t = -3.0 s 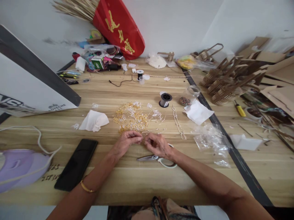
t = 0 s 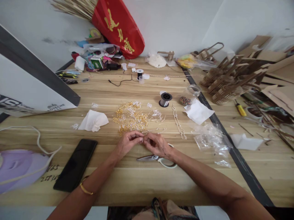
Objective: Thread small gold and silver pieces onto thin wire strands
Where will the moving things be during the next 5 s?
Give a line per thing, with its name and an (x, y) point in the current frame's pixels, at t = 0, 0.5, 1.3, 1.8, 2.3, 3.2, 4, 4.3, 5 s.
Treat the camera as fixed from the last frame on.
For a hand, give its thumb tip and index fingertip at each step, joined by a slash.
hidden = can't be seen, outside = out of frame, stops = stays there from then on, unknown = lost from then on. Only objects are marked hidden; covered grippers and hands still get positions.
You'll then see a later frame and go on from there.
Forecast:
left hand: (144, 139)/(144, 138) (144, 140)/(145, 135) (143, 141)/(142, 139) (142, 141)/(140, 139) (141, 139)/(140, 137) (131, 142)/(131, 145) (132, 141)/(132, 145) (133, 141)/(133, 145) (137, 140)/(136, 141)

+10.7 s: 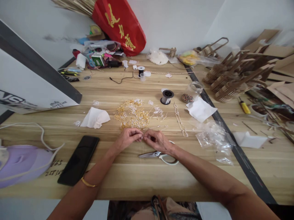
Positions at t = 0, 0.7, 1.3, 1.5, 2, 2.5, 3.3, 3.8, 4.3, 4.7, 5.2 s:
right hand: (144, 139)/(144, 140) (145, 139)/(145, 140) (145, 138)/(144, 139) (145, 138)/(145, 139) (145, 138)/(144, 139) (145, 139)/(145, 140) (144, 139)/(144, 139) (144, 140)/(144, 140) (144, 140)/(144, 141) (144, 139)/(144, 141) (148, 133)/(144, 138)

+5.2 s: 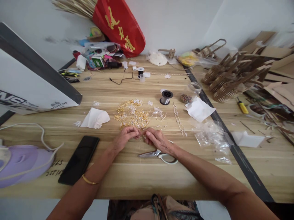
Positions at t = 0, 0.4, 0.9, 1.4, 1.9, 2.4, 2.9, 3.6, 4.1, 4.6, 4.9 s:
left hand: (140, 133)/(138, 136) (139, 132)/(137, 135) (142, 134)/(141, 136) (146, 139)/(146, 139) (146, 133)/(142, 134) (147, 134)/(144, 135) (146, 137)/(143, 137) (144, 136)/(142, 138) (144, 135)/(142, 136) stops
right hand: (147, 133)/(143, 137) (148, 135)/(144, 133) (148, 136)/(146, 135) (148, 136)/(145, 135) (159, 119)/(157, 119) (151, 132)/(144, 127) (147, 135)/(143, 135) (146, 137)/(141, 133) (146, 136)/(142, 137) stops

